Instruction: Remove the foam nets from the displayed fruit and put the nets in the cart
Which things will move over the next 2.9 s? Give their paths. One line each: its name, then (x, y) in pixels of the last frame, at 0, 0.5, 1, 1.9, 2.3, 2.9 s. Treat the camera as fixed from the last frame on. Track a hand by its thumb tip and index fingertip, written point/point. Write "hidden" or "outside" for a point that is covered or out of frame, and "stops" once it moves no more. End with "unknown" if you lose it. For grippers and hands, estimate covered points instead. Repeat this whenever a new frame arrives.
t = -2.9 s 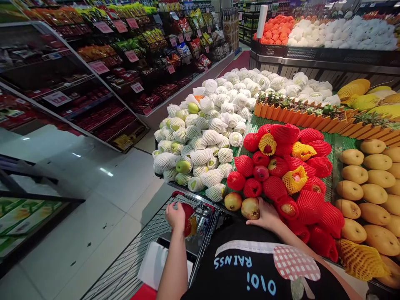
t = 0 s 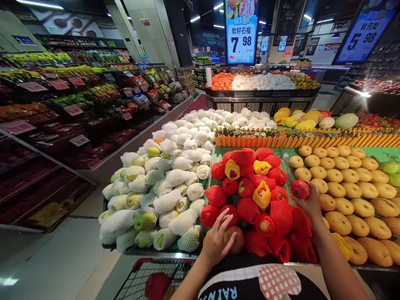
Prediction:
red-yellow pomegranate: (301, 189) (293, 193) (292, 184) (291, 188) stops
left hand: (231, 232)/(233, 216) (225, 233)/(228, 218) (226, 232)/(230, 218) (223, 233)/(226, 221) (222, 231)/(226, 219) (225, 229)/(228, 218)
right hand: (292, 193)/(303, 181) (296, 201)/(289, 189) (292, 190)/(289, 182) (283, 185)/(277, 178) (265, 197)/(262, 194) (270, 203)/(264, 196)

